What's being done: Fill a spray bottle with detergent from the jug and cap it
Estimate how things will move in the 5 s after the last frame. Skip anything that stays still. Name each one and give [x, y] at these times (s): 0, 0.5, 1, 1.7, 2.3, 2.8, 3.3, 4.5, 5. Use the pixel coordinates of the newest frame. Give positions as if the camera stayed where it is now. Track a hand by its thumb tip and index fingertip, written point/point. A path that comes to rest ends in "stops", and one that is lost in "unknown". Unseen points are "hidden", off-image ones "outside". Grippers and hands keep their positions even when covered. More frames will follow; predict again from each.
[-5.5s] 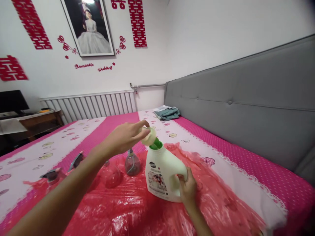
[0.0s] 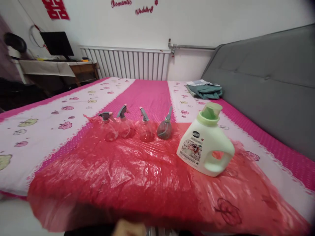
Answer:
green translucent spray bottle body: [164, 130] [164, 130] [164, 130] [164, 130] [167, 130] [169, 126] [161, 171] [153, 170] [156, 168]
grey and green spray head with tube: [169, 115] [169, 115] [169, 115] [169, 115] [169, 114] [168, 101] [158, 152] [146, 155] [151, 152]

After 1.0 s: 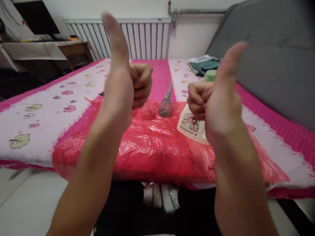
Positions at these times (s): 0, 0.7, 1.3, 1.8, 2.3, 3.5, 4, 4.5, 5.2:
green translucent spray bottle body: [165, 108] [165, 108] [166, 108] [167, 99] [160, 140] [153, 141] [155, 139] [151, 140] [153, 140]
grey and green spray head with tube: [169, 91] [169, 91] [168, 91] [165, 73] [157, 124] [145, 127] [150, 125] [123, 126] [104, 125]
left hand: [110, 28]/[129, 87] [124, 39]/[132, 85] [172, 96]/[169, 93] [168, 87]/[167, 88] [164, 130]/[165, 124] [153, 130]/[145, 130] [155, 132]/[152, 125] [142, 123]/[132, 121] [112, 123]/[109, 123]
right hand: [231, 42]/[209, 101] [208, 49]/[191, 103] [206, 154]/[194, 170] unknown

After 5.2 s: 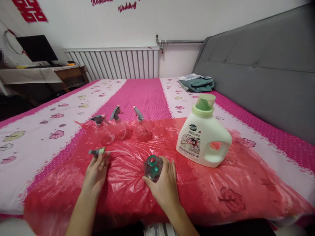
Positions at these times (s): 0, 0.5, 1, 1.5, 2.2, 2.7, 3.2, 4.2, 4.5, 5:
white detergent jug: [202, 138] [202, 138] [202, 138] [201, 138] [219, 135] [212, 162] [217, 164] [214, 165] [217, 166] [222, 167]
translucent jug cap: [205, 102] [205, 102] [205, 102] [205, 102] [248, 92] [217, 121] [246, 117] [242, 118] [232, 116] [237, 116]
grey and green spray head with tube: [97, 153] [102, 161] stops
left hand: [107, 150]/[103, 150] [111, 169]/[111, 167] [162, 183]/[145, 156] [152, 176]/[140, 163] [151, 178]/[141, 165] [212, 138]/[215, 110] [254, 124]/[262, 118] [268, 127]/[257, 121] [244, 112]/[230, 111] [249, 128]/[231, 102]
right hand: [146, 176]/[159, 158] [147, 176]/[159, 158] [161, 174]/[168, 153] [218, 144]/[235, 134] [230, 145]/[239, 146] [227, 167]/[229, 160] [230, 168]/[233, 164] [231, 169]/[233, 165] [229, 168]/[230, 163] [229, 169]/[232, 164]

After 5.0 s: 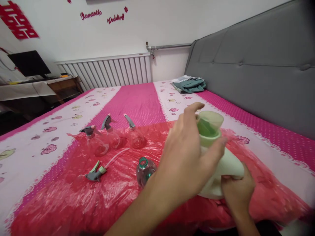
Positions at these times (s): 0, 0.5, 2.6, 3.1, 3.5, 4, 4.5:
white detergent jug: [216, 170] [206, 167] [205, 167] [204, 167] [205, 167] [211, 166] [208, 172]
translucent jug cap: [210, 124] [205, 121] [118, 171] stops
left hand: [225, 134]/[207, 108] [229, 135]/[196, 101] unknown
right hand: [222, 171]/[226, 166] [222, 171]/[224, 167] [222, 173]/[225, 169] [222, 173]/[224, 168] [223, 174]/[226, 170] [221, 173]/[227, 164] [223, 186]/[213, 171]

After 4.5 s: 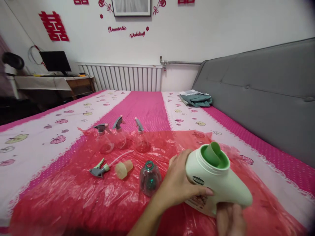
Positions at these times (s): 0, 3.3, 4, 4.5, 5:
white detergent jug: [213, 184] [211, 180] [198, 181] [196, 180] [199, 179]
green translucent spray bottle body: [150, 178] [144, 184] stops
left hand: [220, 194]/[201, 152] [143, 189]/[140, 170] [144, 190]/[136, 172] [145, 192]/[135, 172] [149, 194]/[135, 174]
right hand: [228, 200]/[217, 185] [212, 185]/[203, 164] [185, 183]/[184, 167] [184, 186]/[183, 166] [188, 181]/[187, 164]

